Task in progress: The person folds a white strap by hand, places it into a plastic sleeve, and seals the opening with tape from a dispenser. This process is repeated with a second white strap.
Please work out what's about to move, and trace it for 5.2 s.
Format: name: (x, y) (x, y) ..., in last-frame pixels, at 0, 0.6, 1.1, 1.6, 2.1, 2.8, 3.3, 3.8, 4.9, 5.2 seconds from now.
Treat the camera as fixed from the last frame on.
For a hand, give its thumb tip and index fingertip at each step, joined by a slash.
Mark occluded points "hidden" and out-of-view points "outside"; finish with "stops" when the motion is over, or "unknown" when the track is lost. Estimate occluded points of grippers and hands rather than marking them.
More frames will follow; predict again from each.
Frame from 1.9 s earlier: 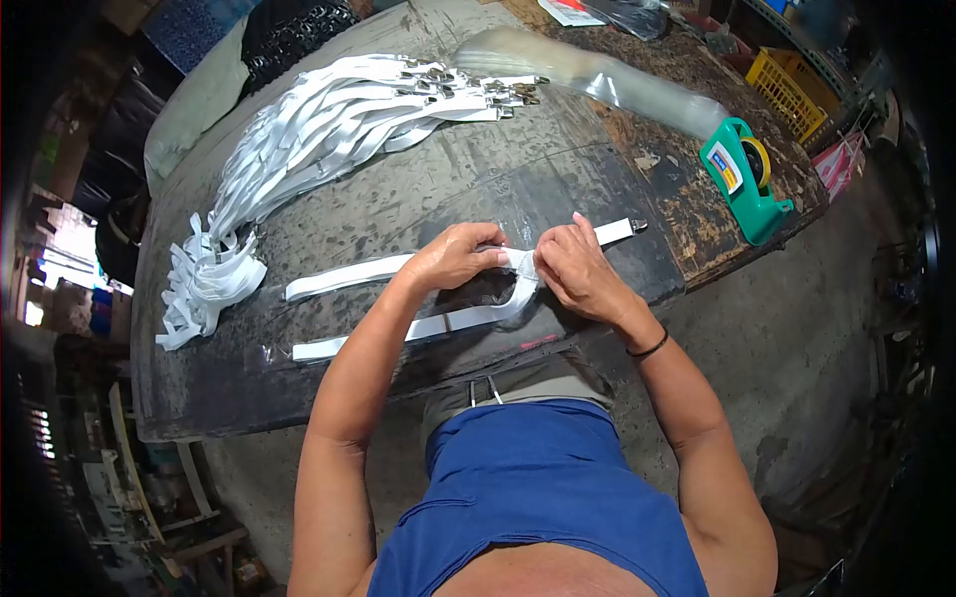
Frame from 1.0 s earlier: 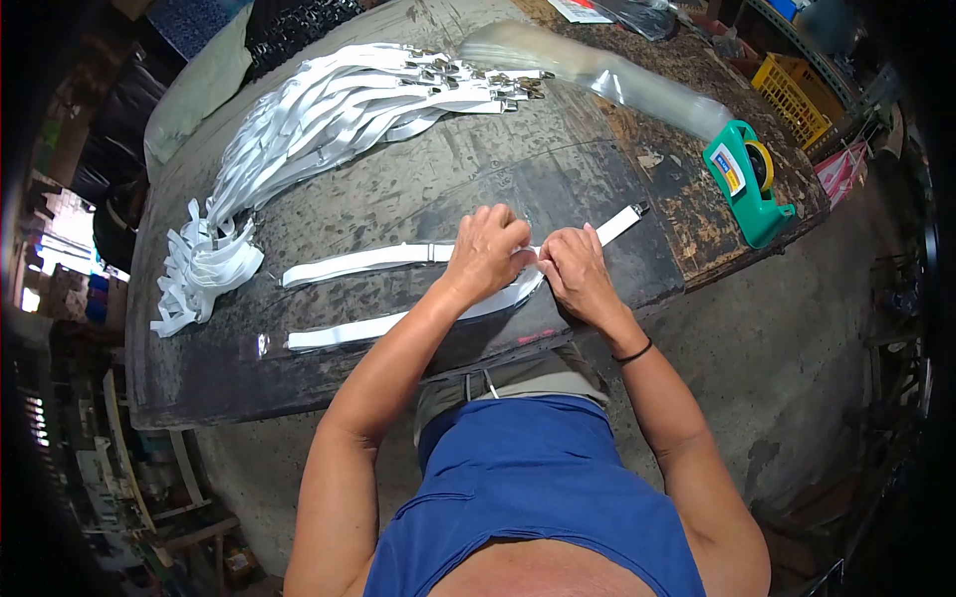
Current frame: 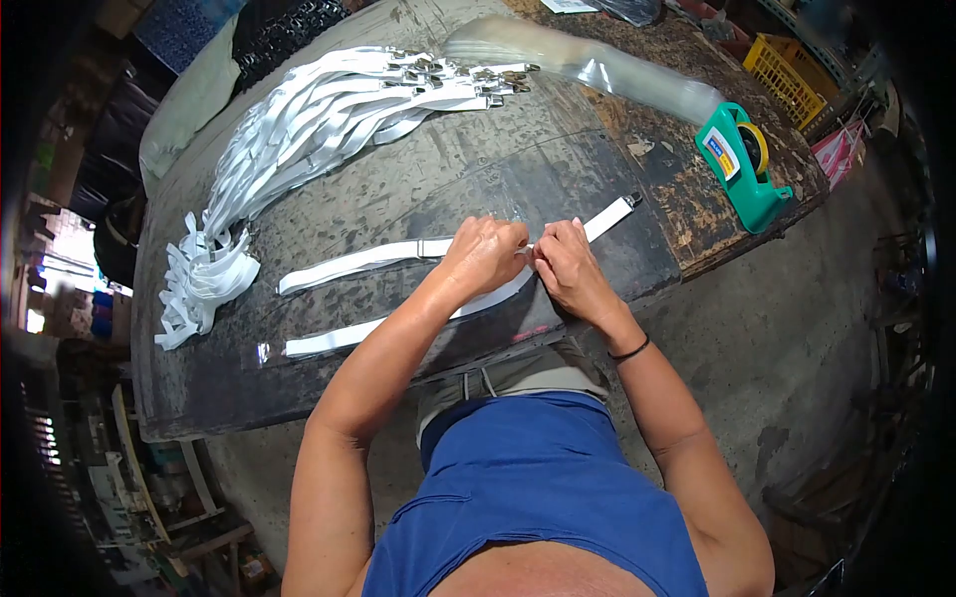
left hand: (522, 253)/(515, 249) (523, 254)/(519, 253) (523, 266)/(521, 260) (523, 261)/(523, 257) (523, 259)/(523, 252) (526, 258)/(516, 247) (519, 300)/(516, 263) (517, 294)/(515, 263) (511, 273)/(512, 255) (517, 305)/(515, 264)
right hand: (539, 260)/(541, 253) (538, 258)/(540, 250) (554, 252)/(548, 236) (559, 264)/(543, 243) (560, 268)/(536, 251) (563, 276)/(536, 255) (554, 273)/(541, 257) (548, 282)/(532, 257) stops

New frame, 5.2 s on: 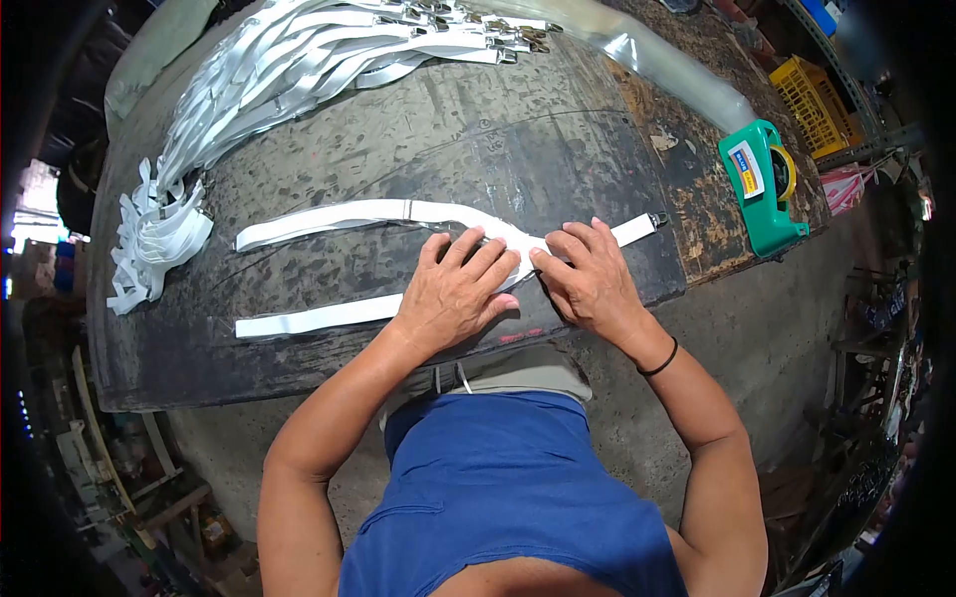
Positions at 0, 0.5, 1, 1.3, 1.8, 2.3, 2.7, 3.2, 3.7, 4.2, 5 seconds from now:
right hand: (547, 277)/(538, 255) (574, 276)/(572, 245) (826, 278)/(811, 287) (818, 229)/(808, 235) (796, 210)/(795, 219) (805, 218)/(804, 222) (803, 236)/(806, 226) (805, 238)/(810, 223) (798, 242)/(802, 228) (660, 339)/(661, 325) (574, 369)/(576, 375)

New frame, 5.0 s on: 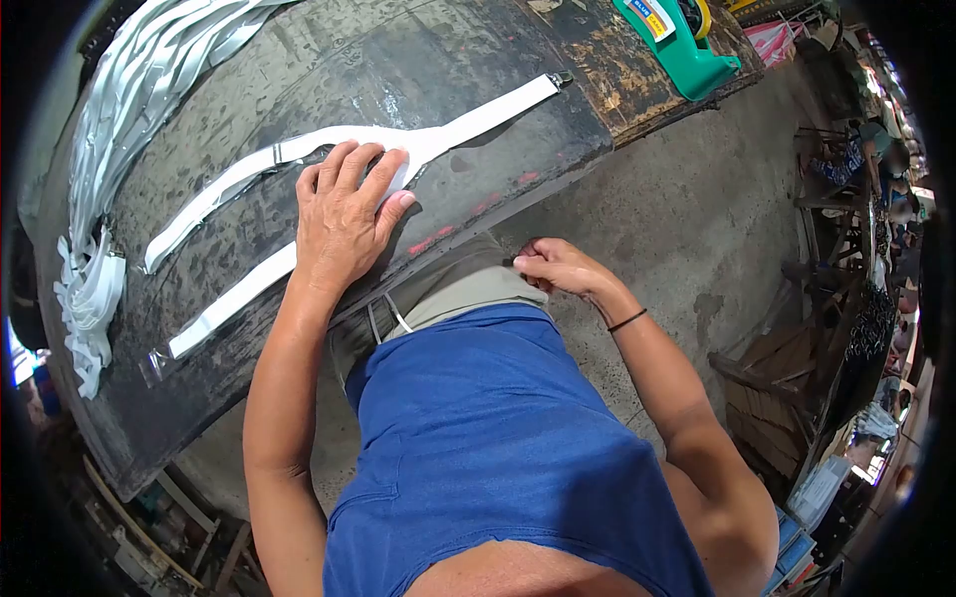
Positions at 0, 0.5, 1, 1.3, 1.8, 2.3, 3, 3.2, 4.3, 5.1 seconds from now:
right hand: (516, 266)/(523, 273) (520, 273)/(522, 278) (516, 200)/(525, 190) (429, 142)/(439, 126) (408, 149)/(419, 137) (411, 148)/(419, 137) (418, 147)/(419, 131) (418, 146)/(419, 131) (411, 137)/(433, 103) (418, 165)/(437, 117)

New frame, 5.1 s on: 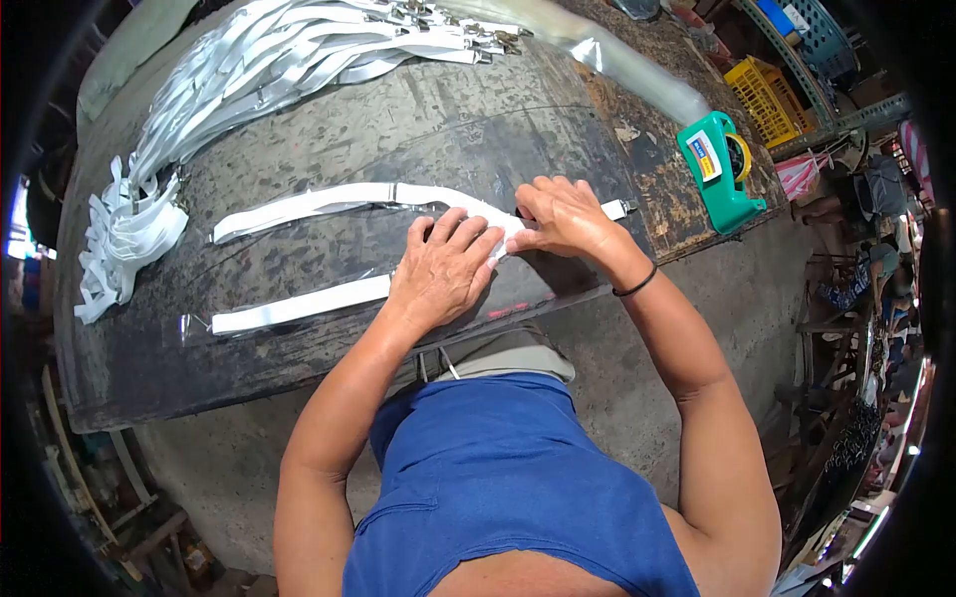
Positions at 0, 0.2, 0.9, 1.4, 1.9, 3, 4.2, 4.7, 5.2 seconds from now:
white Y-shaped suspender strap with clear sleeves: (508, 231) (513, 230) (500, 229) (497, 232) (495, 235) (462, 233) (492, 237) (501, 235) (505, 235)
left hand: (490, 265)/(497, 232) (489, 266)/(497, 231) (485, 264)/(490, 232) (291, 206)/(284, 168) (262, 320)/(251, 285) (208, 296)/(202, 273) (472, 254)/(467, 247) (482, 232)/(474, 231) (479, 231)/(478, 226)
right hand: (512, 246)/(534, 212) (515, 209)/(540, 180) (508, 223)/(530, 203) (509, 242)/(520, 212) (509, 244)/(514, 213) (509, 231)/(493, 216) (521, 247)/(521, 224) (519, 244)/(522, 228) (520, 244)/(524, 233)

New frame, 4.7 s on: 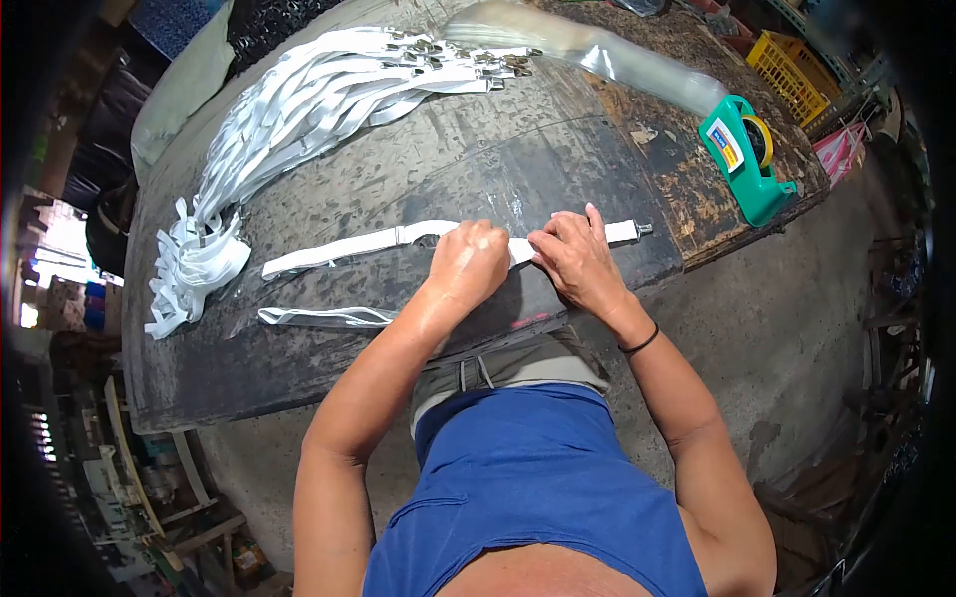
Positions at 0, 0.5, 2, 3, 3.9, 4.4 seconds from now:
white Y-shaped suspender strap with clear sleeves: (518, 251) (522, 250) (500, 270) (508, 261) (502, 266) (501, 257)
left hand: (501, 249)/(494, 249) (499, 249)/(497, 244) (498, 261)/(494, 255) (491, 258)/(494, 253) (504, 260)/(493, 245) (483, 286)/(487, 263)
right hand: (536, 257)/(536, 242) (537, 257)/(538, 247) (507, 260)/(514, 250) (537, 267)/(516, 259) (543, 274)/(515, 260) (547, 283)/(514, 263)

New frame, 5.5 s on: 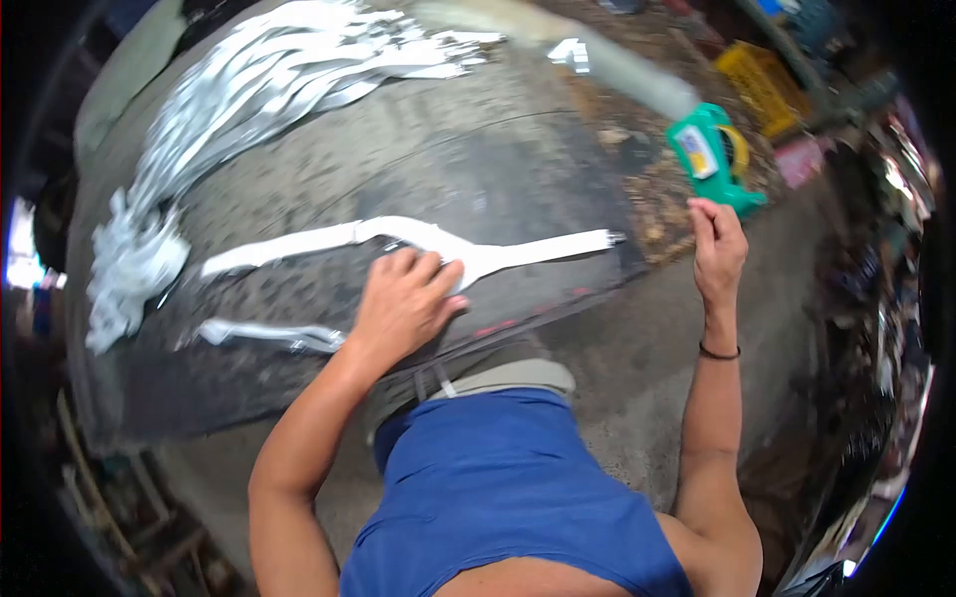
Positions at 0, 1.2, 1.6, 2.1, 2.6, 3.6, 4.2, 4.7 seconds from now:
right hand: (691, 213)/(689, 204) (757, 199)/(762, 192) (761, 201)/(758, 196) (754, 240)/(761, 214) (535, 364)/(535, 353) (547, 357)/(549, 363) (483, 263)/(493, 250) (476, 260)/(478, 250)

